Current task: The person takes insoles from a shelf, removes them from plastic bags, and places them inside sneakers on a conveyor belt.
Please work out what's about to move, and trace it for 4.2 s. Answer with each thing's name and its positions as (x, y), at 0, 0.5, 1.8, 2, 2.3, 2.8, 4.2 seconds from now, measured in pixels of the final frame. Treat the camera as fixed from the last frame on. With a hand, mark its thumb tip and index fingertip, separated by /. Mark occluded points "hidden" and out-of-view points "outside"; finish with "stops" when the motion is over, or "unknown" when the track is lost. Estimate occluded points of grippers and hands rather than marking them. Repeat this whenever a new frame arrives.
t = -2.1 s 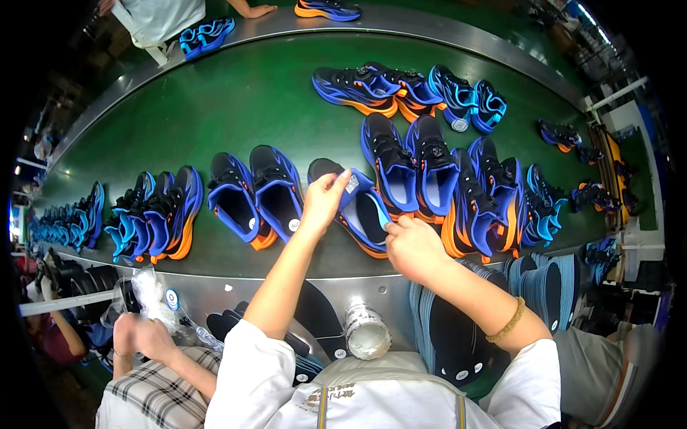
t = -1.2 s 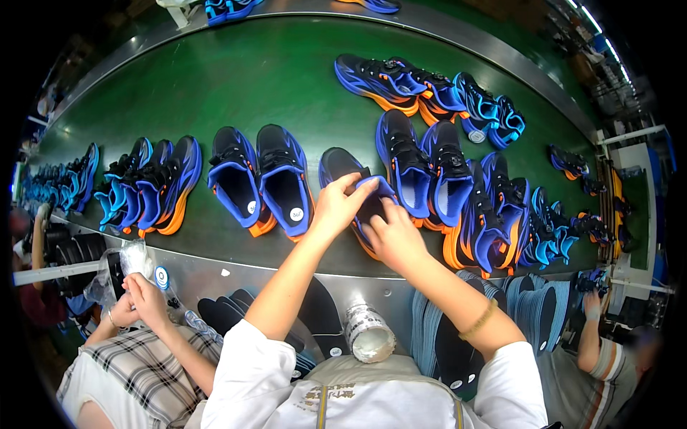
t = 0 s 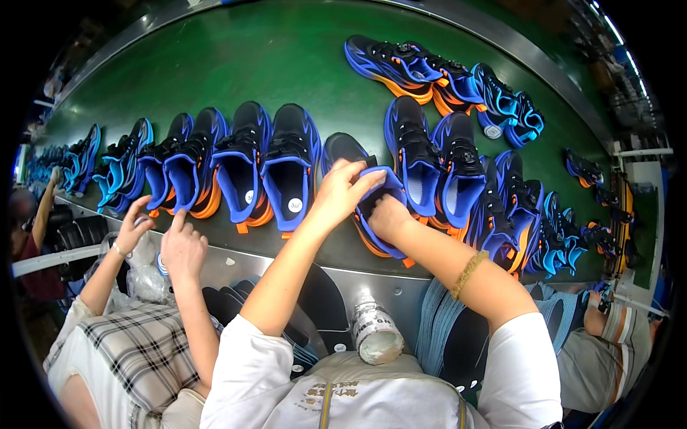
black, blue and orange sneaker: (363, 195) (357, 193) (378, 210) (378, 210) (378, 210) (364, 197) (375, 202)
black, blue and orange sneaker: (412, 157) (412, 157) (412, 157) (412, 157) (412, 157) (412, 157) (455, 214)
black, blue and orange sneaker: (458, 169) (458, 169) (458, 169) (458, 169) (458, 169) (452, 171) (502, 201)
black, blue and orange sneaker: (488, 217) (488, 217) (488, 217) (476, 223) (513, 213) (517, 218) (517, 218)
black, blue and orange sneaker: (518, 206) (518, 206) (518, 206) (516, 201) (541, 193) stops
black insole with blue underside: (371, 206) (376, 216) (387, 226) (387, 226) (387, 226) (374, 211) (387, 225)
left hand: (380, 178)/(370, 173) (368, 200)/(368, 183) (411, 352)/(421, 343) (412, 362)/(430, 347) (422, 346)/(432, 329) (382, 255)/(366, 211) (458, 205)/(459, 181)
right hand: (381, 226)/(381, 222) (397, 272)/(395, 256) (518, 233)/(528, 222) (488, 237)/(505, 219) (535, 228)/(544, 213) (442, 226)/(453, 205) (522, 349)/(521, 346)

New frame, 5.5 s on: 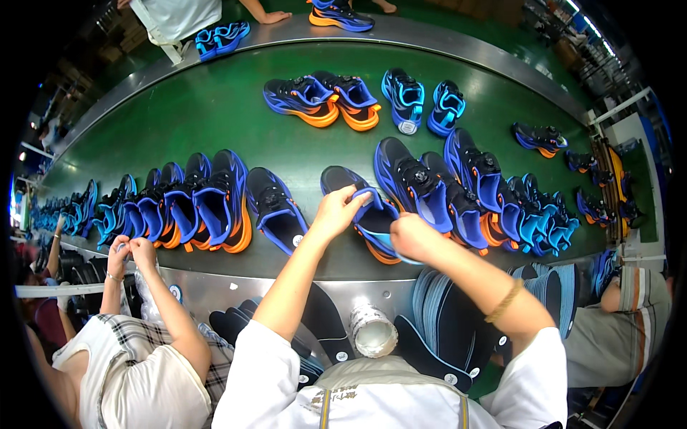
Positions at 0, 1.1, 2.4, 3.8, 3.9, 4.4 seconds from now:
black, blue and orange sneaker: (362, 213) (360, 213) (362, 210) (349, 200) stops
black, blue and orange sneaker: (412, 187) (412, 187) (412, 187) (412, 187) (411, 189) (403, 209)
black insole with blue underside: (381, 225) (370, 224) hidden hidden (360, 218) (360, 218)
black insole with blue underside: hidden hidden hidden (462, 334) (469, 338) (462, 230)
left hand: (365, 195)/(358, 201) (360, 203)/(353, 206) (376, 219)/(369, 201) (398, 183)/(389, 154) (424, 191)/(415, 164) (406, 182)/(400, 193)
right hand: (396, 238)/(396, 237) (381, 239)/(385, 236) (363, 236)/(359, 222) (474, 361)/(466, 346) (476, 359)/(471, 342) (478, 267)/(481, 254)

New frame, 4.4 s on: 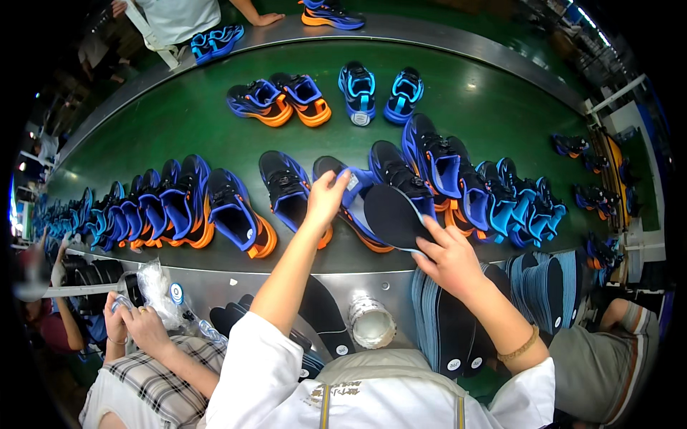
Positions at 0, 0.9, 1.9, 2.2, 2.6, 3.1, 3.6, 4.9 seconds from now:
black insole with blue underside: (398, 220) (365, 219) (367, 227) (367, 227) (355, 218) (350, 224) stops
left hand: (346, 174)/(344, 186) (348, 190)/(346, 188) (350, 196)/(338, 179) (352, 208)/(349, 188) (334, 186)/(331, 180) (359, 260)/(351, 216) (331, 231)/(334, 207) (422, 228)/(432, 190)
right hand: (421, 261)/(424, 245) (379, 240)/(380, 236) (383, 253)/(386, 250) (398, 265)/(397, 249) (419, 273)/(413, 251) (519, 307)/(525, 291) (347, 262)/(341, 212) (465, 240)/(471, 220)

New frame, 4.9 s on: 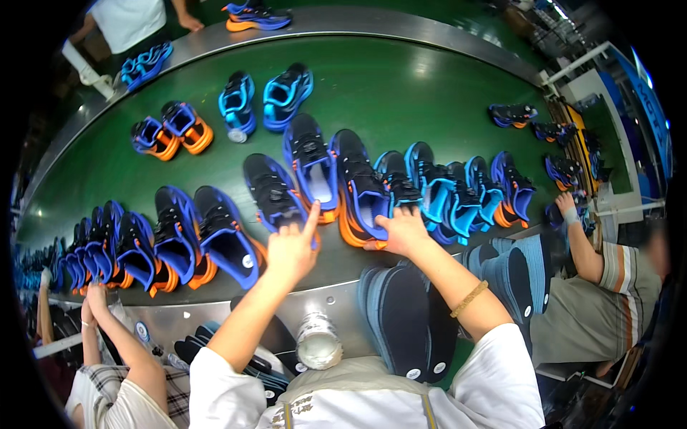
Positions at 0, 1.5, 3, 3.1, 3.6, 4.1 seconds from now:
black, blue and orange sneaker: (277, 198) (317, 205) (309, 213) (310, 213) (314, 211) (313, 222)
black, blue and orange sneaker: (360, 189) (427, 175) stops
black insole with blue underside: hidden (422, 267) (324, 224) (324, 224) (336, 228) (337, 243)
left hand: (311, 244)/(312, 202) (306, 174)/(301, 177) (304, 195)/(304, 205) (306, 193)/(307, 201) (315, 211)/(308, 191) (319, 234)/(317, 227)
right hand: (369, 250)/(378, 223) (431, 260)/(430, 261) (331, 234)/(336, 229) (333, 233)/(339, 230) (343, 264)/(349, 251) (373, 288)/(368, 275)

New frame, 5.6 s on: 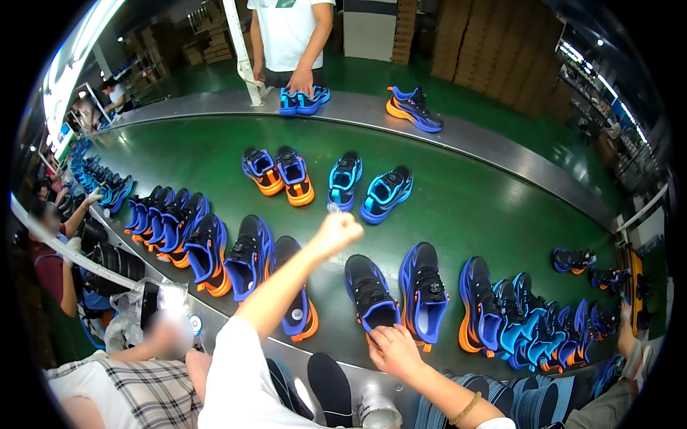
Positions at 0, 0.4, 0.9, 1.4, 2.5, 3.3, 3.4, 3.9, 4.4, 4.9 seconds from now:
black, blue and orange sneaker: (424, 294) (424, 294) (424, 294) (424, 294) (424, 294) (438, 317) (439, 317) (434, 318) stops
black and turquoise sneaker: (386, 194) (389, 190) (371, 181) (370, 189) stops
black insole with blue underside: hidden hidden hidden hidden hidden (485, 346) (471, 337) (443, 330) (434, 323) (433, 327)
left hand: (354, 234)/(348, 237) (340, 201)/(336, 186) (334, 219)/(336, 207) (273, 180)/(266, 172) (307, 202)/(307, 196) (443, 287)/(436, 303) (443, 289)/(436, 305) (444, 302)/(439, 305) (438, 296)/(430, 310) (441, 302)/(421, 309)
right hand: (372, 344)/(372, 331) (365, 219)/(375, 196) (357, 239)/(364, 216) (361, 347)/(353, 323) (452, 377)/(463, 353) (495, 388)/(500, 381) (482, 374)/(485, 370) (457, 352)/(457, 349) (440, 340)/(442, 338) (442, 346)/(442, 345)

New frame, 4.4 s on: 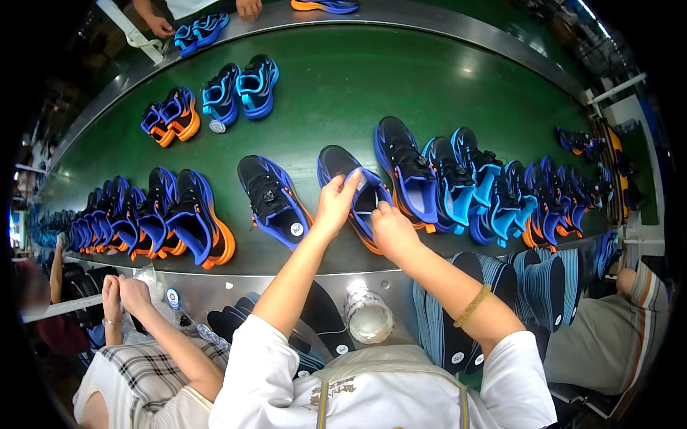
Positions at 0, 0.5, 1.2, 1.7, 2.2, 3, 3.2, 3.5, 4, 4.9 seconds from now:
black, blue and orange sneaker: (355, 199) (356, 199) (362, 199) (362, 207) (361, 216) (336, 189) stops
black, blue and orange sneaker: (407, 173) (407, 173) (407, 173) (407, 173) (407, 173) (404, 172) (398, 185) (391, 196) stops
black insole with blue underside: (367, 206) (368, 210) (374, 207) (376, 229) (380, 235) (341, 197) stops
black insole with blue underside: hidden hidden hidden hidden hidden (519, 307) (539, 260) (433, 232) (427, 232) (393, 204)
left hand: (356, 173)/(353, 191) (360, 179)/(343, 193) (363, 177)/(353, 184) (372, 200)/(357, 184) (371, 216)/(355, 210) (418, 177)/(410, 151) (407, 152)/(393, 162) (391, 162)/(387, 182) (402, 170)/(383, 184) (398, 173)/(385, 186)
right hand: (377, 225)/(379, 221) (382, 232)/(384, 230) (378, 227)/(382, 225) (382, 269)/(394, 258) (407, 283)/(400, 263) (513, 329)/(529, 311) (538, 283)/(537, 275) (437, 227)/(438, 230) (433, 229)/(433, 232) (398, 212)/(401, 209)

